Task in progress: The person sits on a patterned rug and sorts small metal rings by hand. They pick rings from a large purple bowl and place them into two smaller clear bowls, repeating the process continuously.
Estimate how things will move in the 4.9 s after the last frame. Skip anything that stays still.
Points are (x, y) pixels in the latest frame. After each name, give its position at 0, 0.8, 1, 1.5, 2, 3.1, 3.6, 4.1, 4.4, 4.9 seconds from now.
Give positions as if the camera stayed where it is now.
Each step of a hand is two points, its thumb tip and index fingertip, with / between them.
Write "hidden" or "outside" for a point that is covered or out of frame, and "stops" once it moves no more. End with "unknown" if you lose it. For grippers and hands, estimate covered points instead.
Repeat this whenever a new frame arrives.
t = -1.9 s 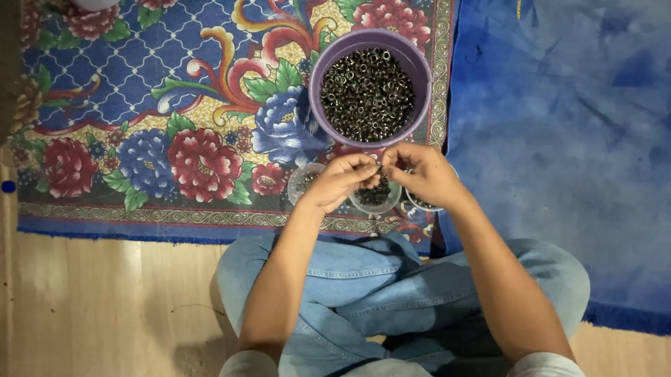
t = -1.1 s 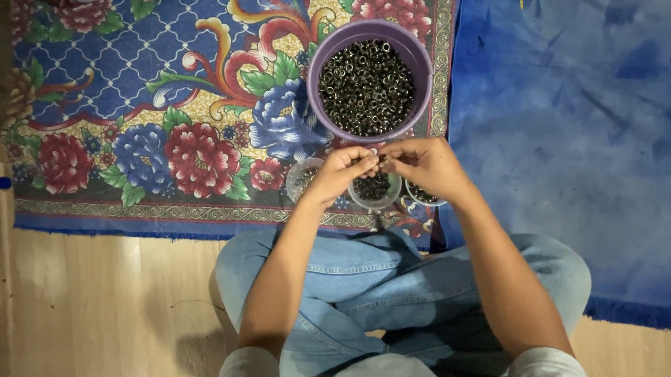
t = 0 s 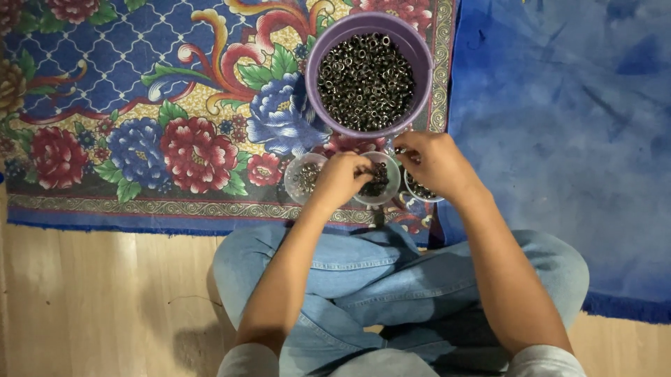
small metal rings: (399, 151) (379, 164) (375, 165) (374, 167) (378, 156) (380, 162) (381, 161) (389, 157) (398, 155) (411, 158)
left hand: (371, 181)/(372, 171) (377, 167)/(378, 160) (379, 170)/(376, 165) (373, 175)/(372, 175) (372, 169)/(379, 159) (377, 171)/(382, 168) (376, 171)/(383, 167) (365, 166)/(365, 164) (325, 178)/(328, 181) (299, 188)/(301, 187)
right hand: (400, 159)/(391, 145) (385, 170)/(379, 161) (382, 171)/(377, 165) (374, 181)/(369, 168) (382, 160)/(381, 151) (387, 166)/(384, 161) (383, 166)/(382, 160) (389, 165)/(389, 158) (398, 159)/(396, 151) (412, 165)/(410, 153)

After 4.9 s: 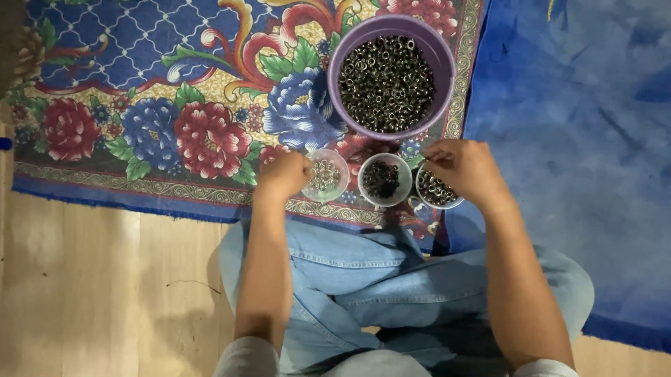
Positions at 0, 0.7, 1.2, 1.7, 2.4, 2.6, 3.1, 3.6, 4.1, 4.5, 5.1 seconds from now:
small metal rings: hidden hidden hidden hidden (397, 103) (386, 136) (394, 155) (387, 161) (374, 164) (383, 159) (401, 170)
left hand: (309, 180)/(311, 180) (319, 155)/(317, 138) (328, 154)/(327, 136) (329, 152)/(328, 137) (343, 150)/(344, 132) (375, 160)/(377, 134) (384, 156)/(383, 157) (383, 162)/(382, 169) (378, 174)/(377, 170) (384, 169)/(389, 154) (399, 174)/(400, 167)
right hand: (426, 167)/(424, 155) (461, 175)/(466, 170) (432, 111)/(432, 107) (396, 117)/(391, 110) (398, 112)/(396, 107) (392, 139)/(392, 133) (405, 157)/(400, 151) (390, 168)/(389, 161) (459, 173)/(451, 174) (432, 173)/(407, 163) (405, 172)/(393, 159)

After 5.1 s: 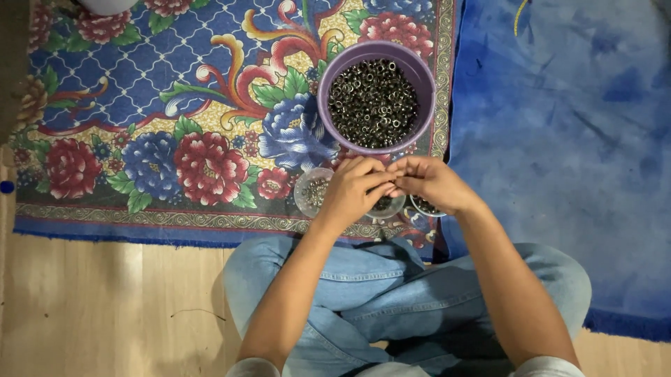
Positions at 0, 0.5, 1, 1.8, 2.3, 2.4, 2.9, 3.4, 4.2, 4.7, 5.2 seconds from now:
small metal rings: hidden hidden hidden hidden hidden hidden (378, 130) (380, 160) (389, 172) (379, 165) (352, 147)
left hand: (393, 185)/(393, 179) (380, 175)/(383, 165) (385, 179)/(388, 169) (359, 157)/(363, 154) (356, 153)/(359, 150) (357, 153)/(359, 149) (359, 154)/(362, 150) (373, 161)/(378, 159) (379, 175)/(384, 164) (370, 168)/(378, 159) (348, 149)/(353, 140)
right hand: (398, 183)/(385, 171) (398, 176)/(387, 167) (388, 179)/(383, 167) (424, 165)/(422, 161) (385, 137)/(380, 133) (380, 137)/(378, 136) (376, 133)/(384, 127) (375, 166)/(383, 154) (394, 171)/(393, 166) (397, 176)/(395, 168) (346, 194)/(345, 189)

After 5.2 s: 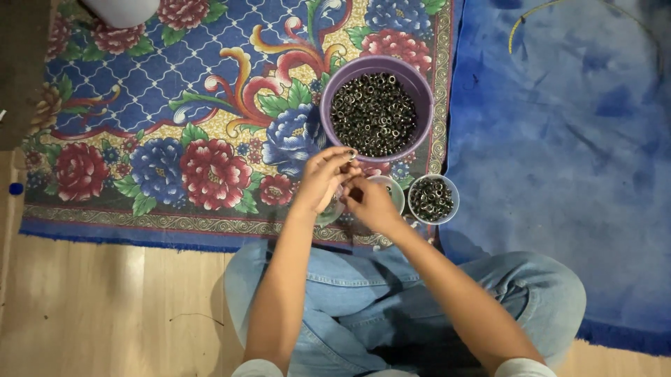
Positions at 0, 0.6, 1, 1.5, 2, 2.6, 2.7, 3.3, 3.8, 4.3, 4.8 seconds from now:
small metal rings: (352, 154) (362, 158) (373, 168) (377, 174) (381, 177) (381, 175) (381, 175) (378, 173) (385, 180) stops
left hand: (348, 156)/(353, 148) (356, 162)/(360, 154) (366, 175)/(371, 166) (369, 176)/(377, 167) (377, 180)/(380, 172) (376, 178)/(380, 172) (376, 179)/(380, 173) (373, 178)/(375, 174) (376, 183)/(382, 177) stops
right hand: (346, 200)/(345, 195) (375, 173)/(372, 160) (374, 176)/(371, 163) (392, 179)/(391, 173) (383, 183)/(380, 169) (381, 179)/(378, 168) (383, 181)/(380, 169) (385, 189)/(382, 171) (412, 187)/(412, 180) (398, 196)/(392, 175) (394, 182)/(388, 177)

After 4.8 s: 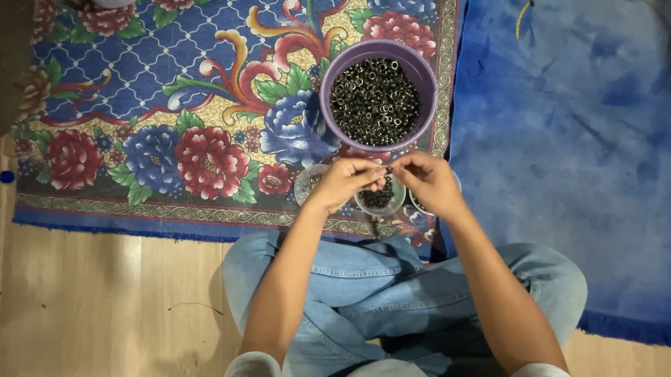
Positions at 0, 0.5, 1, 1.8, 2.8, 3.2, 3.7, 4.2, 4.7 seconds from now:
small metal rings: (388, 170) (384, 170) (392, 182) hidden hidden hidden hidden hidden hidden
small metal rings: hidden hidden hidden hidden hidden hidden (372, 133) (386, 162) (376, 161)
left hand: (379, 174)/(385, 169) (376, 174)/(384, 164) (387, 187)/(388, 177) (343, 140)/(345, 137) (346, 139)/(349, 136) (347, 139)/(349, 136) (353, 141)/(353, 137) (379, 167)/(381, 157) (369, 159)/(370, 151)
right hand: (395, 173)/(390, 167) (437, 183)/(437, 178) (396, 184)/(392, 183) (417, 165)/(422, 160) (389, 130)/(387, 129) (386, 136)/(385, 133) (373, 137)/(370, 129) (385, 170)/(383, 161) (381, 169)/(378, 161)

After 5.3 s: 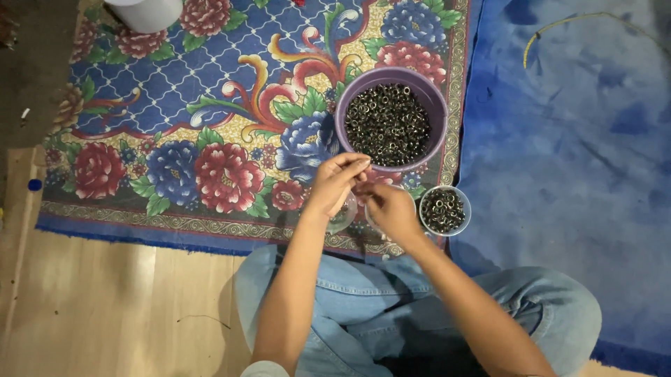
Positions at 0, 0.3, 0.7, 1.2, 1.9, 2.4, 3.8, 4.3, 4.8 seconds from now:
small metal rings: (369, 162) (386, 180) (391, 186) (386, 185) (397, 193) (395, 192) hidden hidden hidden
left hand: (365, 164)/(367, 156) (379, 182)/(383, 177) (383, 185)/(389, 181) (381, 183)/(390, 176) (390, 194)/(395, 189) (392, 195)/(396, 191) (369, 200)/(370, 197) (385, 205)/(385, 202) (379, 196)/(379, 188)
right hand: (361, 201)/(355, 194) (390, 189)/(386, 169) (393, 190)/(393, 178) (401, 203)/(401, 195) (398, 200)/(397, 189) (443, 205)/(441, 197) (455, 207)/(459, 200) (440, 199)/(446, 190) (415, 155)/(410, 147)

